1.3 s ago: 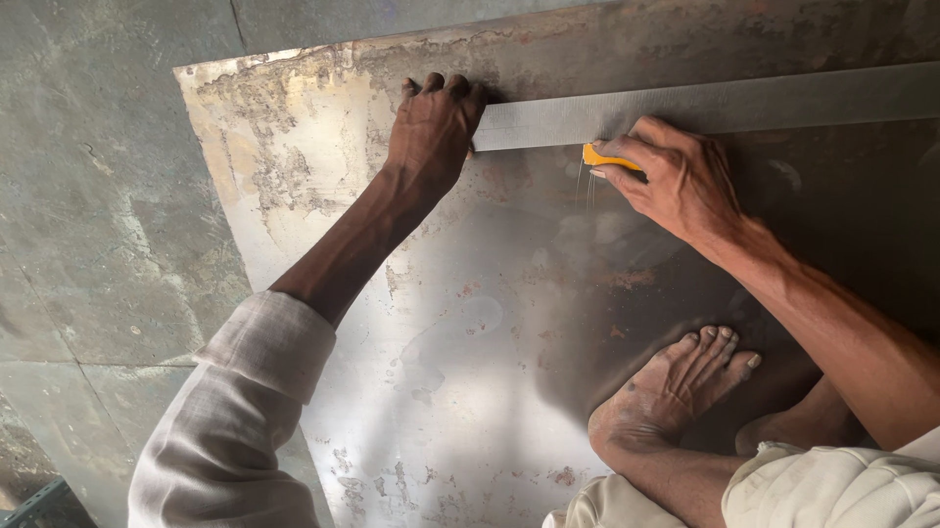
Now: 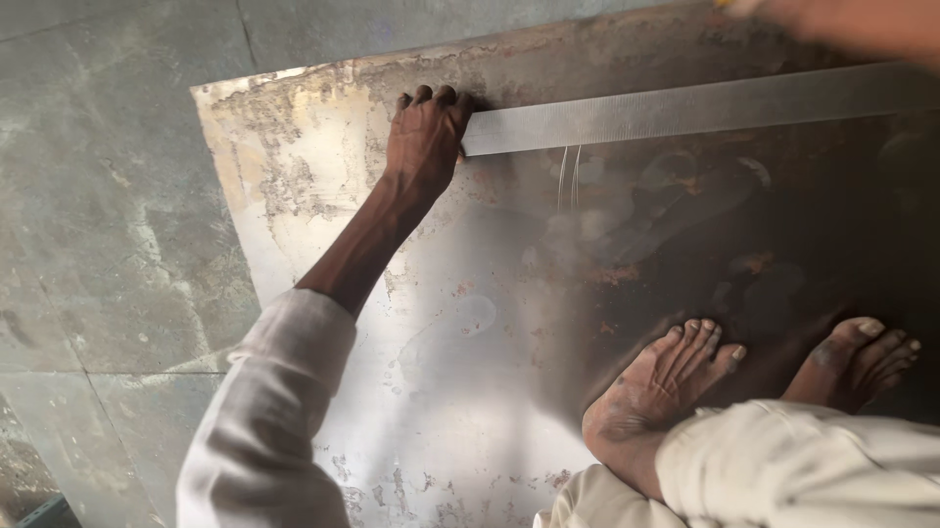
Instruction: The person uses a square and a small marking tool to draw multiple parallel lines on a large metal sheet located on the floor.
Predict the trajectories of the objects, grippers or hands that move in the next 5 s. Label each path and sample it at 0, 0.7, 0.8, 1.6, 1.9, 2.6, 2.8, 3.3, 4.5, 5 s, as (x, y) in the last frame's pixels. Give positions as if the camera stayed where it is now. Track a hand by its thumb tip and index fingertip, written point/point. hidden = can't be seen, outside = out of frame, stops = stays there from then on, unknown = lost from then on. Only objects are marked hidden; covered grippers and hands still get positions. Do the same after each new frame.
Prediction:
yellow marking tool: (726, 4) outside outside (698, 132) (600, 169) (567, 252) (583, 163) (573, 269) (671, 125) (602, 168)
left hand: (452, 153)/(462, 108) (477, 115)/(487, 102) (494, 132)/(505, 109) (478, 154)/(494, 128) (467, 137)/(481, 132) (456, 133)/(471, 124) (458, 137)/(473, 127) (449, 137)/(465, 124) (446, 140)/(460, 130) (446, 137)/(461, 131)
right hand: (696, 124)/(714, 86) (705, 396)/(706, 367) (709, 388)/(707, 358) (683, 160)/(675, 129) (591, 185)/(587, 159) (563, 256)/(561, 240) (581, 183)/(574, 158) (567, 270)/(570, 258) (646, 151)/(653, 104) (591, 186)/(581, 156)

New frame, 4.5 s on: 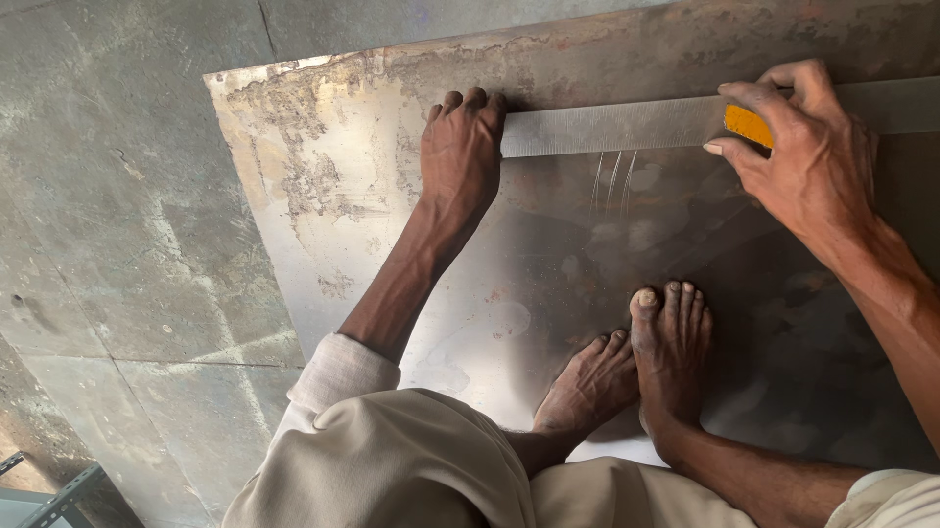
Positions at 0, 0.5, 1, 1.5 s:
yellow marking tool: (750, 126) (661, 175) (598, 173) (568, 286)
right hand: (713, 153)/(733, 98) (644, 195)/(637, 158) (589, 190)/(596, 169) (565, 286)/(574, 269)

